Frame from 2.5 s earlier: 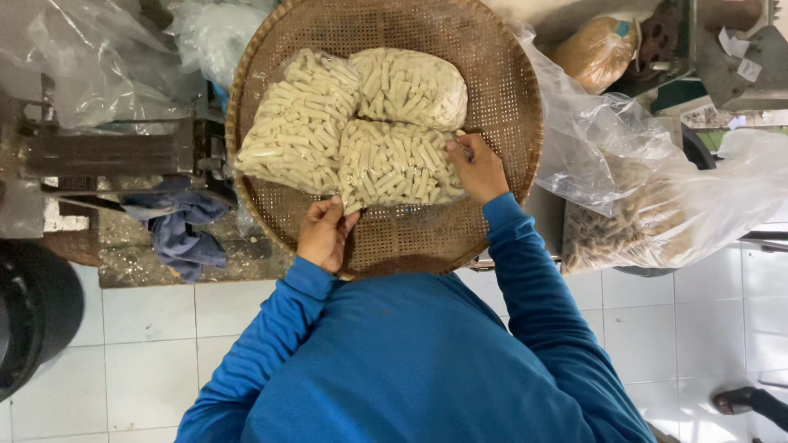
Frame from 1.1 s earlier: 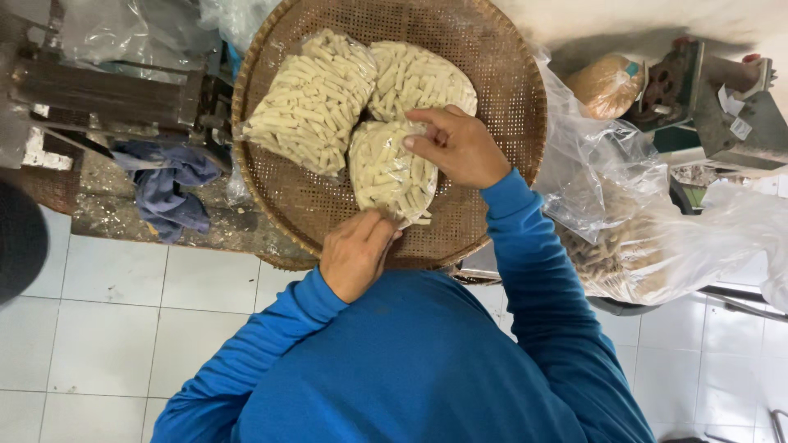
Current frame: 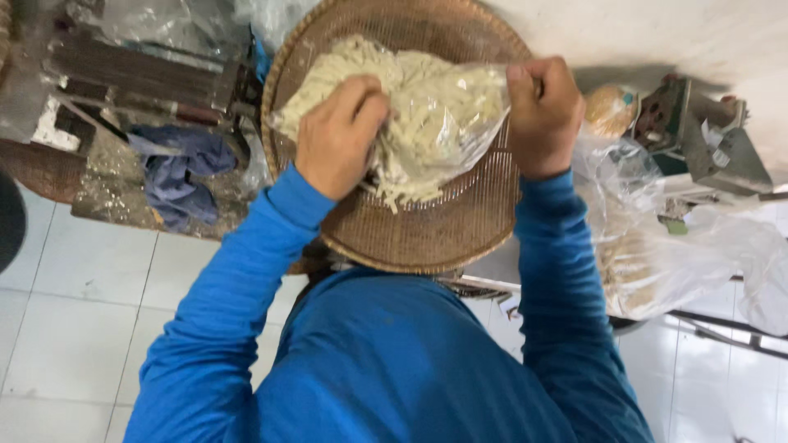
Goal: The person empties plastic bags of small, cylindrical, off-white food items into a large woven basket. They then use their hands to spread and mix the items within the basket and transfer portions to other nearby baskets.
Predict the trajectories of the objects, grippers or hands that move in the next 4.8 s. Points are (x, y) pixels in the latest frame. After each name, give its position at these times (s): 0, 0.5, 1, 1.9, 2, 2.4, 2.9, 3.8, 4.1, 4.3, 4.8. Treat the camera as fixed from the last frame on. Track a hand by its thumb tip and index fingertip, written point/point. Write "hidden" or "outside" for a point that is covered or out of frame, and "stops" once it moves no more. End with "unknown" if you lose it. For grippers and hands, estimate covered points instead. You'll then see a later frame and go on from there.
clear plastic bag of food sticks: (441, 123) (410, 140) (394, 133) (409, 128) (411, 130) (428, 121) (449, 87) (555, 79) (580, 84) (605, 81) (677, 93)
left hand: (383, 113)/(381, 105) (377, 128)/(382, 112) (355, 155)/(334, 118) (396, 221)/(353, 163) (398, 221)/(353, 158) (411, 221)/(362, 153) (412, 212)/(366, 148) (404, 201)/(392, 164) (396, 197)/(392, 175) (388, 187)/(386, 169) (404, 225)/(409, 191)
right hand: (516, 70)/(526, 84) (443, 117)/(459, 102) (440, 101)/(442, 102) (492, 89)/(504, 108) (497, 68)/(509, 98) (519, 42)/(534, 47) outside/(561, 8) (776, 8)/(761, 15) outside/(781, 62) (770, 91)/(767, 87) (760, 96)/(746, 102)

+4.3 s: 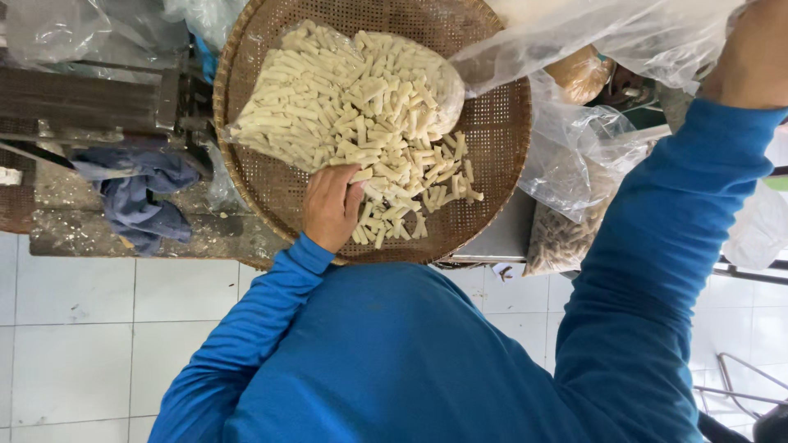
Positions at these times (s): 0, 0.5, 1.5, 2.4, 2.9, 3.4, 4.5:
clear plastic bag of food sticks: (579, 34) (655, 42) (568, 55) stops
clear plastic bag of food sticks: (289, 98) (289, 98) (289, 98) (300, 95) (306, 106) (401, 108) (370, 20)
left hand: (361, 184)/(357, 166) (384, 222)/(384, 187) (357, 147)/(342, 113) (244, 137)/(229, 121) (298, 85)/(299, 75) (402, 16)/(394, 19) outside
right hand: (752, 30)/(748, 26) (740, 36)/(726, 44) (506, 74)/(511, 76) (355, 160)/(369, 150) (327, 170)/(360, 111) (459, 51)/(385, 35) outside/(487, 5)

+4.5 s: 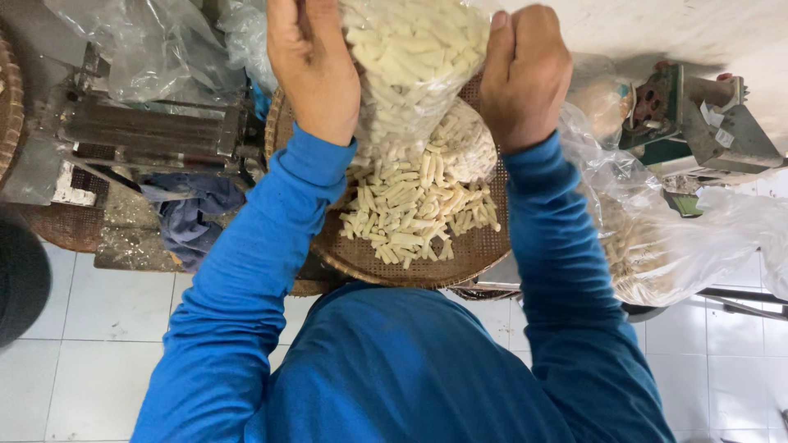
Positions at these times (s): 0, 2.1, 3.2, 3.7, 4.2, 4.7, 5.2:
clear plastic bag of food sticks: (409, 62) (484, 46) (553, 101) (538, 105) (557, 109) stops
clear plastic bag of food sticks: (462, 141) (462, 141) (462, 141) (462, 141) (459, 134) (472, 104) (445, 111)
pile of off-white food sticks: (412, 209) (412, 209) (412, 209) (412, 209) (417, 157) (409, 156) (375, 181)
left hand: outside/(327, 13) outside (320, 242)/(316, 231) (354, 239)/(340, 222) (419, 144)/(393, 94) (370, 167)/(349, 128) (372, 188)/(337, 146)
right hand: (513, 20)/(511, 45) (617, 32)/outside (511, 127)/(543, 111) (560, 83)/(580, 80) (450, 162)/(478, 99) (463, 107)/(498, 76) (441, 134)/(463, 84)

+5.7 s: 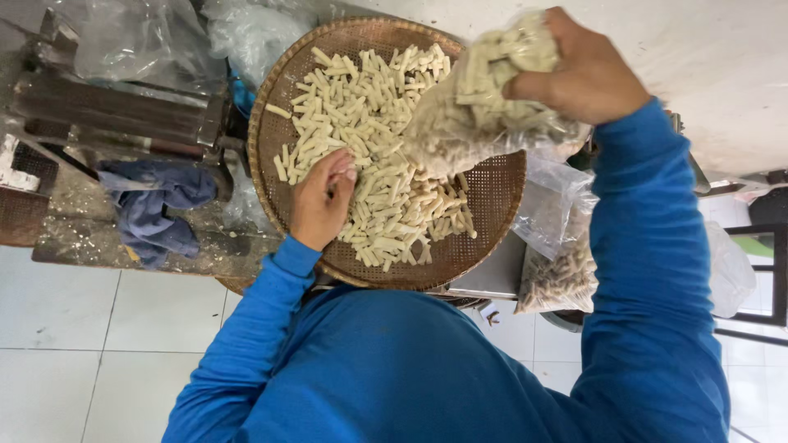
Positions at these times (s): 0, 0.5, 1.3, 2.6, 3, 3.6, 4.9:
clear plastic bag of food sticks: (486, 98) (452, 116) (444, 85) (478, 88) (466, 90) (600, 92) (564, 120)
pile of off-white food sticks: (376, 160) (376, 160) (376, 160) (376, 160) (376, 160) (376, 160) (435, 142)
left hand: (351, 178)/(342, 151) (418, 163)/(365, 94) (441, 80)/(410, 12) (440, 1)/(427, 20) (456, 28)/(450, 39) (344, 180)/(322, 141) (386, 115)/(392, 84)
right hand: (513, 88)/(529, 31) (471, 120)/(494, 68) (516, 67)/(509, 36) unknown

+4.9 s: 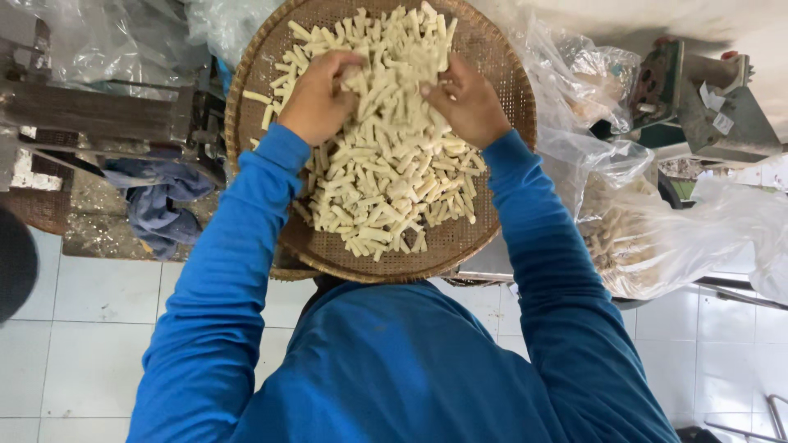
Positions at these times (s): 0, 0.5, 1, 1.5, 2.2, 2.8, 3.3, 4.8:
pile of off-white food sticks: (382, 133) (368, 123) (365, 119) (368, 135) (358, 139) (342, 148) (334, 144) (355, 137)
left hand: (353, 97)/(358, 61) (354, 91)/(338, 59) (370, 205)/(348, 147) (375, 147)/(364, 111) (335, 240)/(321, 198) (329, 196)/(316, 190) (296, 179)/(293, 163) (304, 169)/(290, 151)
right hand: (423, 83)/(427, 53) (381, 65)/(389, 42) (427, 168)/(432, 121) (386, 177)/(395, 116) (341, 245)/(333, 209) (360, 197)/(356, 169) (352, 168)/(347, 149) (398, 44)/(413, 26)

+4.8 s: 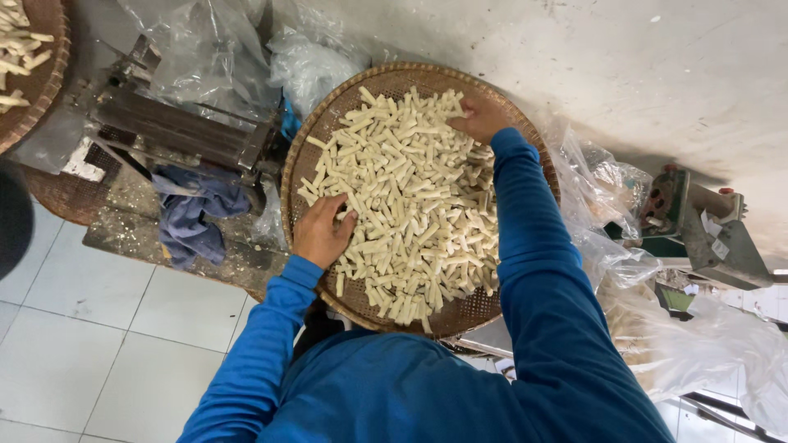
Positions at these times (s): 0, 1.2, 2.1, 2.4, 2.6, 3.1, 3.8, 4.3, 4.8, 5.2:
pile of off-white food sticks: (406, 197) (397, 196) (404, 208) (399, 212) (401, 214) (397, 207) (404, 223) (397, 224) (377, 223) (386, 217)
left hand: (355, 215)/(346, 197) (371, 227)/(381, 205) (366, 267)/(366, 252) (353, 285)/(348, 243) (355, 285)/(357, 242) (400, 281)/(409, 243) (413, 253)/(411, 236) (414, 254)/(417, 242) (389, 265)/(396, 249) (391, 248)/(394, 238)
right hand: (451, 125)/(465, 112) (445, 214)/(440, 188) (399, 267)/(401, 249) (405, 307)/(430, 270) (377, 316)/(413, 271) (414, 275)/(429, 250) (411, 264)/(421, 234) (426, 258)/(427, 244) (399, 268)/(414, 255) (400, 262)/(412, 240)

